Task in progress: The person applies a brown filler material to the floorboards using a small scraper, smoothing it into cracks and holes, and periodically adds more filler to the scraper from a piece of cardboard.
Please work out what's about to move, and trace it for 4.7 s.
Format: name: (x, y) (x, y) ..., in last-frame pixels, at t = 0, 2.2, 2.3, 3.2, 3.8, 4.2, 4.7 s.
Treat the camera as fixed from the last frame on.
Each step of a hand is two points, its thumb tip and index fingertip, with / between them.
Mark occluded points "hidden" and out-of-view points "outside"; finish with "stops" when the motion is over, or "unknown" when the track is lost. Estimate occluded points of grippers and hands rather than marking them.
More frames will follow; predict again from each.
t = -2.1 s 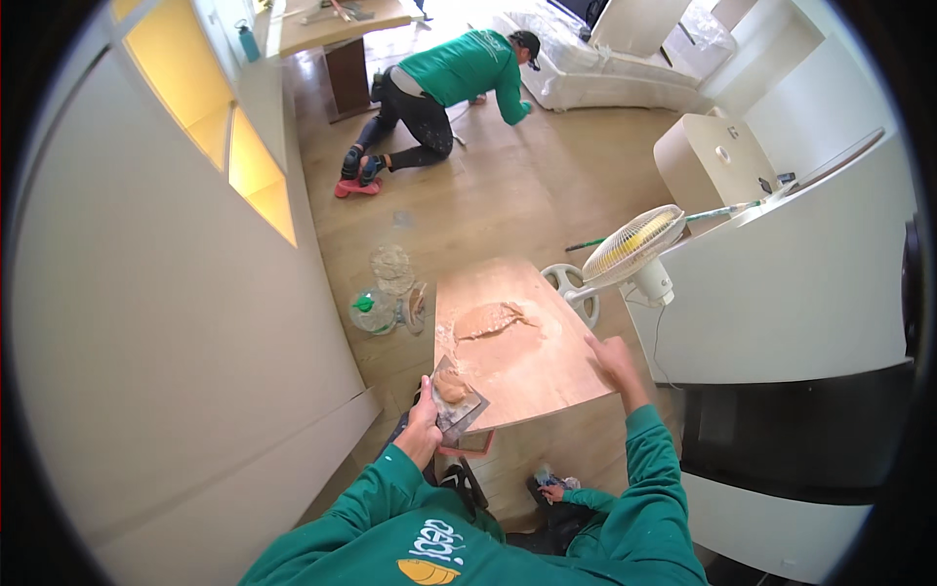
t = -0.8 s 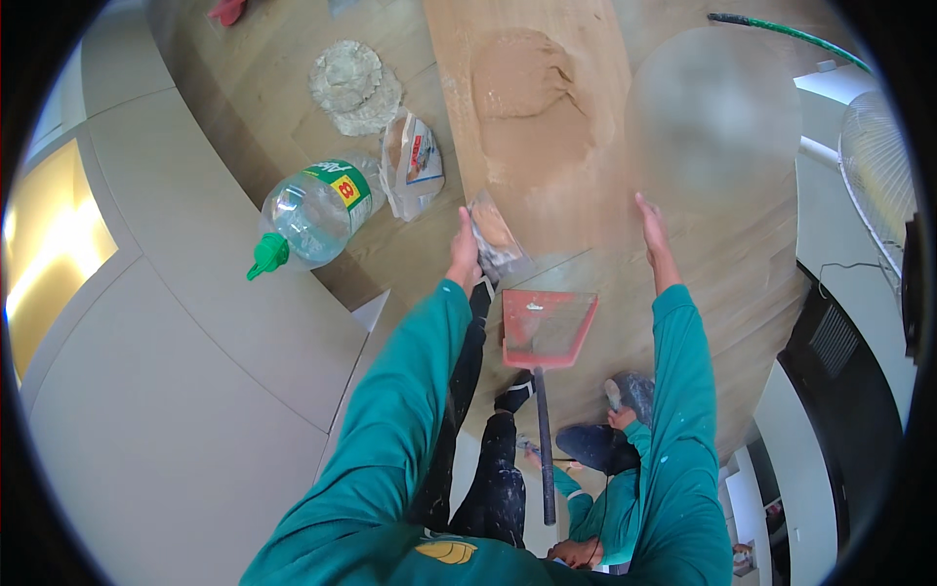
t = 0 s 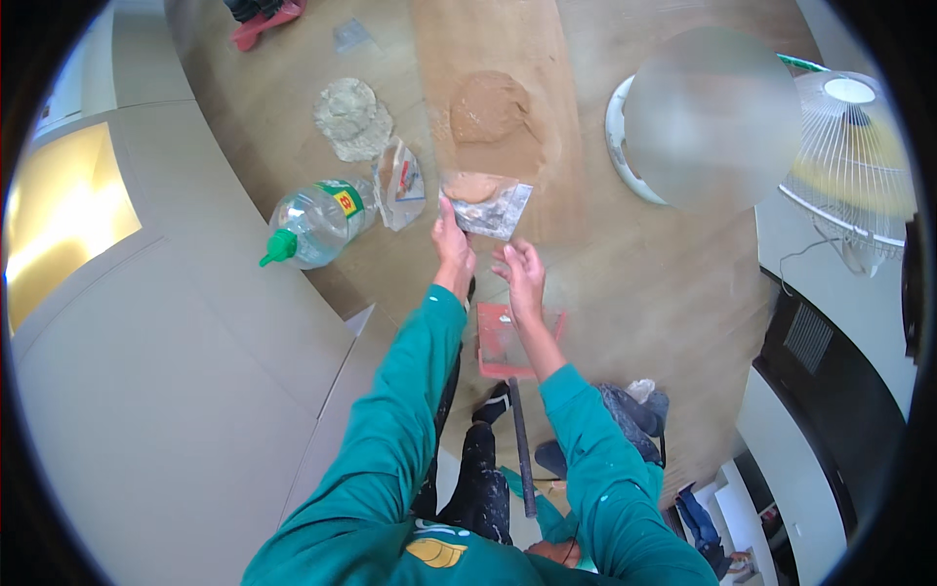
metal scraper heaped with brown filler: (485, 204) (424, 204) (430, 186) outside outside outside (754, 583)
flat gray metal scraper: hidden (543, 148) (556, 137) outside outside outside outside
left hand: (440, 197)/(459, 197) (367, 197)/(393, 187) (371, 174)/(401, 166) unknown
right hand: (512, 243)/(503, 236) (575, 141)/(570, 125) (600, 143)/(597, 121) outside outside outside outside

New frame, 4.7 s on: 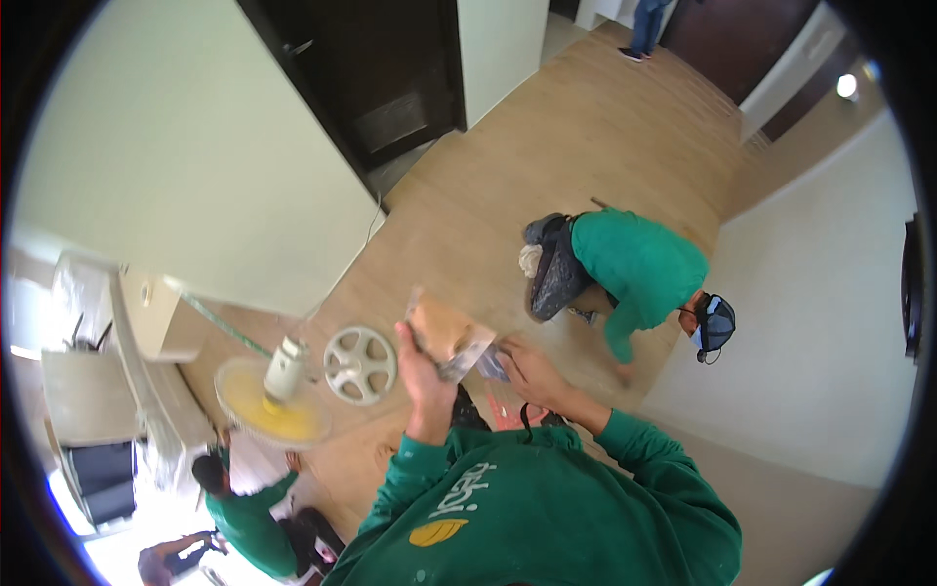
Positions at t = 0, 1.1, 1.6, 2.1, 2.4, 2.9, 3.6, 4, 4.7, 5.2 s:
metal scraper heaped with brown filler: (447, 334) (339, 122) (448, 28) outside (582, 4) outside (686, 41) (668, 87) (661, 132) (617, 130)
flat gray metal scraper: (495, 362) (522, 144) (576, 50) (614, 96) (650, 74) (668, 5) (721, 52) (734, 164) (714, 217) (717, 217)
left hand: (401, 325)/(427, 308) (309, 106)/(336, 107) (429, 11)/(448, 22) outside outside outside (684, 32)/(687, 42) (666, 78)/(669, 88) (660, 123)/(662, 130) (615, 121)/(619, 127)
right hand: (508, 356)/(505, 347) (546, 144)/(536, 142) (596, 52)/(588, 50) (625, 98)/(627, 99) (660, 76)/(656, 76) (678, 6)/(670, 6) (729, 54)/(724, 54) (737, 167)/(735, 165) (715, 219)/(715, 218) (717, 218)/(717, 216)

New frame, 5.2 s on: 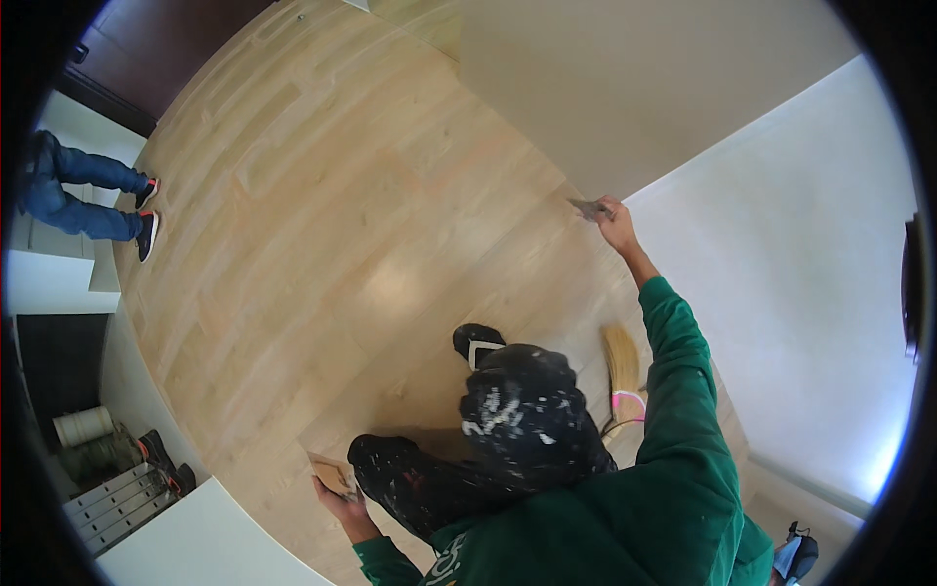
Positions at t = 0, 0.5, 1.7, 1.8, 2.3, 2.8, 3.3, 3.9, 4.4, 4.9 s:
metal scraper heaped with brown filler: (331, 473) (347, 493) (349, 484) (349, 485) (357, 476) (369, 399) (350, 379) (289, 386) (363, 455) (350, 461)
flat gray metal scraper: (589, 209) (557, 202) (559, 214) (540, 209) (521, 256) (468, 293) (346, 327) (334, 398) (570, 231) (565, 215)
left hand: (310, 479)/(320, 462) (331, 491)/(335, 477) (330, 485)/(338, 469) (331, 484)/(339, 469) (334, 477)/(342, 460) (331, 397)/(348, 379) (297, 375)/(325, 349) (315, 412)/(288, 380) (342, 444)/(351, 429) (341, 456)/(338, 442)
right hand: (595, 214)/(587, 209) (570, 214)/(552, 201) (569, 220)/(550, 207) (560, 223)/(541, 210) (536, 266)/(518, 252) (490, 297)/(463, 288) (378, 328)/(344, 345) (331, 368)/(323, 375) (568, 222)/(566, 221) (571, 226)/(570, 221)

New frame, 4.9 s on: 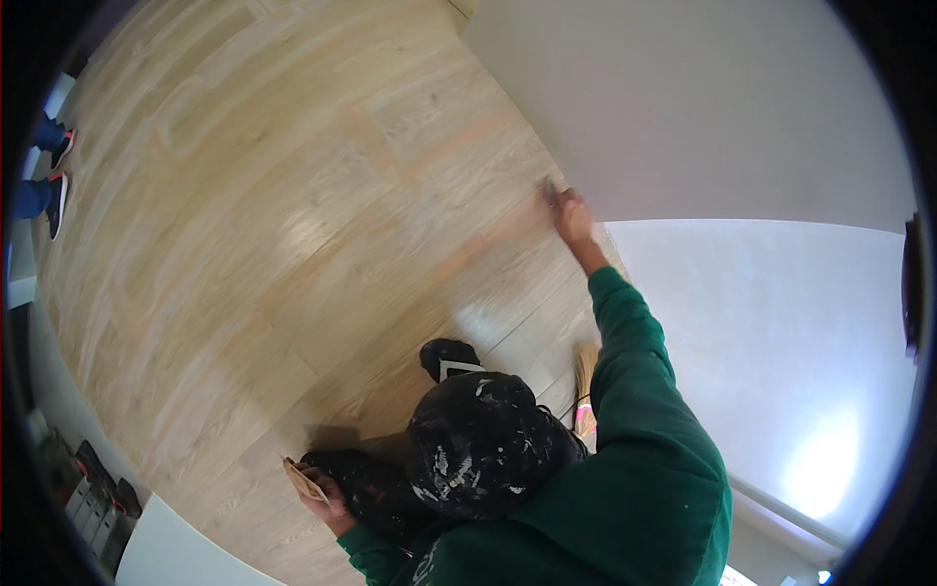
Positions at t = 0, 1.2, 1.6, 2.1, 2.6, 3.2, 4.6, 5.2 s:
metal scraper heaped with brown filler: (305, 482) (308, 480) (324, 491) (299, 488) outside hidden outside outside
flat gray metal scraper: (552, 193) (561, 185) (486, 228) (395, 309) outside outside outside outside
left hand: (293, 476)/(287, 461) (292, 478)/(291, 460) (295, 487)/(306, 472) (265, 477)/(279, 461) outside unknown
right hand: (557, 207)/(556, 200) (568, 190)/(566, 183) (497, 244)/(494, 236) (412, 319)/(409, 309) unknown

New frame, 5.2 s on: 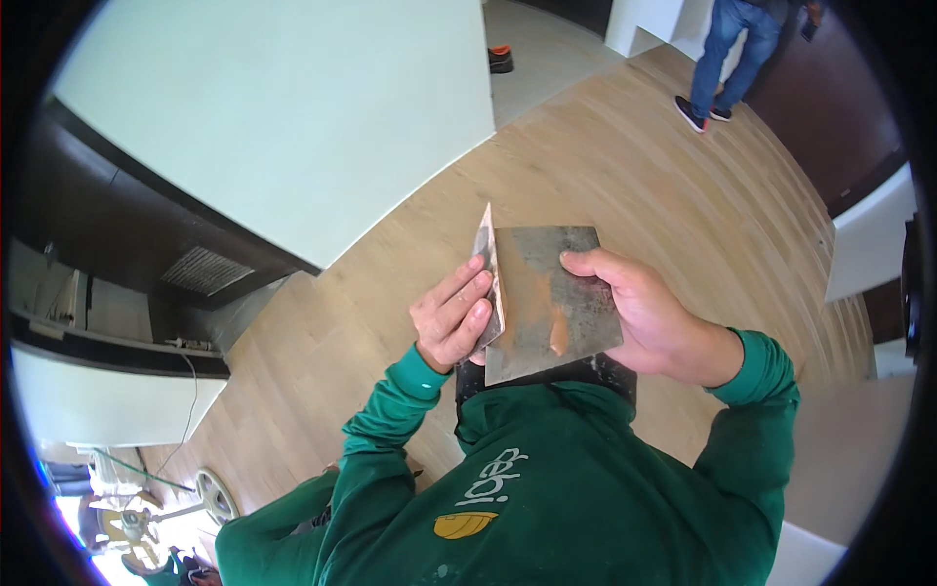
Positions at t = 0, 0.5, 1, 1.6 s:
metal scraper heaped with brown filler: (489, 278) (549, 310) (511, 283) (499, 265)
flat gray metal scraper: (550, 300) (705, 318) (684, 404) (685, 403)
left hand: (491, 328)/(482, 285) (531, 300)/(547, 295) (507, 270)/(520, 260) (500, 249)/(514, 241)
right hand: (580, 253)/(542, 265) (715, 328)/(707, 313) (685, 415)/(690, 401) (683, 413)/(687, 399)

